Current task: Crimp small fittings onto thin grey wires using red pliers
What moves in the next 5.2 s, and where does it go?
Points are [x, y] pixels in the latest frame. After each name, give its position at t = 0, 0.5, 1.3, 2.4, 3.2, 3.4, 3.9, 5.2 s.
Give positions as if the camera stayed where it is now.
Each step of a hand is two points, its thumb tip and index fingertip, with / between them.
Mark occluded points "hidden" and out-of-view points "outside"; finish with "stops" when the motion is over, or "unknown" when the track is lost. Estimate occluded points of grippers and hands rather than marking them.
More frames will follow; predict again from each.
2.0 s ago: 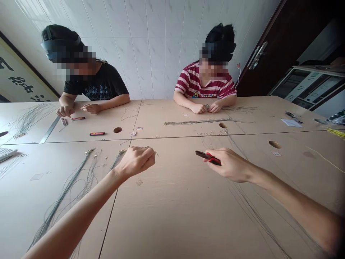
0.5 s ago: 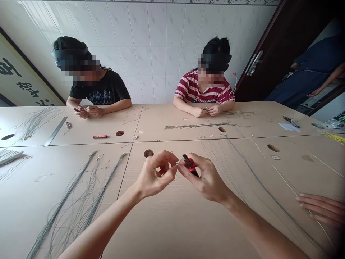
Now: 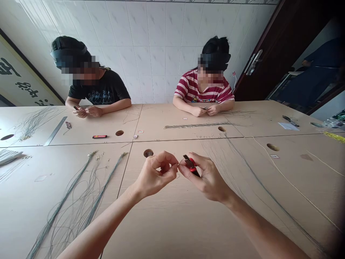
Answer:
red-handled pliers: [191, 165] [195, 163] [194, 164] [202, 165] [223, 161] [223, 159] [210, 160] [190, 161]
thin grey wire: [178, 167] [179, 165] [179, 167] [177, 165] [171, 156] [167, 167] [176, 197] [174, 198]
left hand: [174, 167]/[174, 168] [175, 167]/[178, 165] [174, 168]/[176, 169] [153, 156]/[158, 152] [122, 160]/[123, 159] [107, 181]/[115, 177] [161, 184]/[168, 174] [177, 161]/[177, 165]
right hand: [180, 168]/[188, 175] [183, 165]/[189, 173] [182, 166]/[187, 174] [191, 166]/[195, 174] [212, 157]/[214, 164] [211, 154]/[213, 161] [200, 158]/[203, 165] [180, 164]/[181, 166]

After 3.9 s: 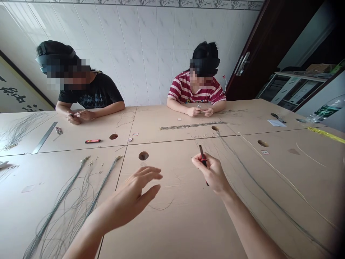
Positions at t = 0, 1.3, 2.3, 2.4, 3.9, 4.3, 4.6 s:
red-handled pliers: [203, 159] [183, 161] [177, 164] [177, 164] [194, 160] [201, 158] [202, 162]
thin grey wire: [171, 199] [168, 199] [166, 201] [166, 201] [166, 199] [166, 158] [183, 162]
left hand: [155, 186]/[162, 176] [170, 162]/[170, 166] [166, 166]/[166, 170] [166, 167]/[166, 171] [186, 181]/[184, 159] [124, 151]/[154, 169] [110, 136]/[124, 122]
right hand: [193, 158]/[197, 165] [173, 165]/[174, 167] [167, 169]/[171, 173] [167, 169]/[172, 173] [183, 161]/[186, 167] [188, 158]/[191, 167] [188, 163]/[193, 172]

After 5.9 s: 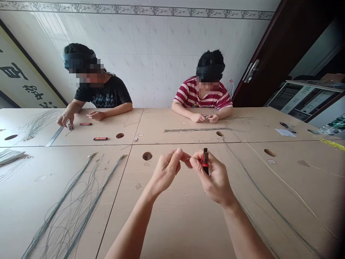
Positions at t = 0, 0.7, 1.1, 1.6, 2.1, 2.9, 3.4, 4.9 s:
red-handled pliers: [205, 162] [203, 161] [203, 162] [200, 165] [200, 165] [197, 161] [196, 160] [192, 162]
thin grey wire: [189, 159] [189, 159] [190, 166] [174, 157] [186, 160] [182, 159] [174, 156] [177, 156]
left hand: [183, 150]/[193, 162] [189, 159]/[186, 166] [196, 180]/[195, 201] [146, 142]/[161, 134] [181, 155]/[186, 164] [180, 156]/[178, 163] [172, 156]/[173, 160] [173, 158]/[174, 162]
right hand: [192, 160]/[195, 167] [190, 161]/[194, 166] [190, 159]/[193, 165] [188, 162]/[192, 169] [187, 162]/[192, 169] [184, 160]/[188, 165] [194, 162]/[194, 165] [195, 165]/[199, 168]

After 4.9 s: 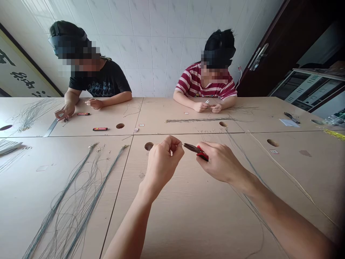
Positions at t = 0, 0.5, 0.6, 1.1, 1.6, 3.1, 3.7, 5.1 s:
red-handled pliers: [198, 151] [198, 152] [198, 151] [206, 151] [203, 160] [205, 162] [194, 156] [187, 158]
thin grey wire: [183, 145] [183, 147] [183, 146] [181, 142] [183, 156] [186, 164] [177, 159] [177, 163]
left hand: [179, 147]/[180, 151] [180, 146]/[180, 151] [180, 147]/[181, 151] [169, 137]/[173, 144] [166, 135]/[158, 144] [165, 163]/[175, 163] [163, 160]/[170, 162] [178, 163]/[176, 167]
right hand: [201, 155]/[206, 157] [201, 155]/[205, 158] [202, 155]/[205, 159] [211, 152]/[213, 157] [210, 160]/[212, 165] [219, 155]/[218, 162] [186, 160]/[188, 164] [179, 161]/[184, 167]

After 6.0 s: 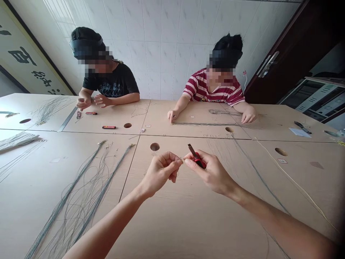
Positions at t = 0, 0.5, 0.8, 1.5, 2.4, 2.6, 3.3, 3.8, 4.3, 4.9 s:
red-handled pliers: [196, 157] [196, 158] [196, 157] [201, 155] [208, 156] [213, 158] [209, 150] [199, 157] stops
thin grey wire: [183, 160] [183, 161] [183, 160] [184, 159] [170, 153] [182, 157] [194, 169] [176, 153] [182, 154] [183, 156]
left hand: [183, 160]/[179, 166] [184, 160]/[181, 168] [183, 161]/[181, 168] [179, 166]/[179, 171] [130, 140]/[130, 128] [115, 136]/[112, 124] [194, 186]/[190, 213] [138, 128]/[154, 123] [173, 139]/[181, 143] [180, 153]/[178, 161]
right hand: [186, 160]/[187, 166] [185, 161]/[185, 166] [185, 160]/[187, 166] [190, 153]/[192, 160] [196, 157]/[199, 164] [198, 158]/[202, 166] [196, 150]/[198, 157] [187, 155]/[190, 162] stops

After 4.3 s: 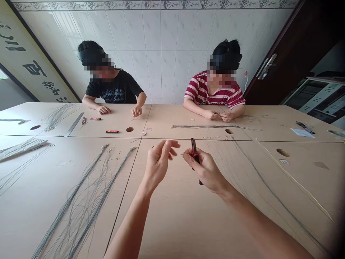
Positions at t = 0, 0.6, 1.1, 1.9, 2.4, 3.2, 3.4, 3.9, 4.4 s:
left hand: [171, 141]/[179, 144] [178, 154]/[176, 161] [180, 153]/[177, 160] [180, 153]/[177, 160] [174, 150]/[171, 157] [175, 152]/[174, 158] stops
right hand: [184, 153]/[188, 161] [183, 155]/[186, 162] [183, 155]/[186, 161] [182, 152]/[185, 158] [192, 159]/[195, 163] [193, 163]/[198, 166] stops

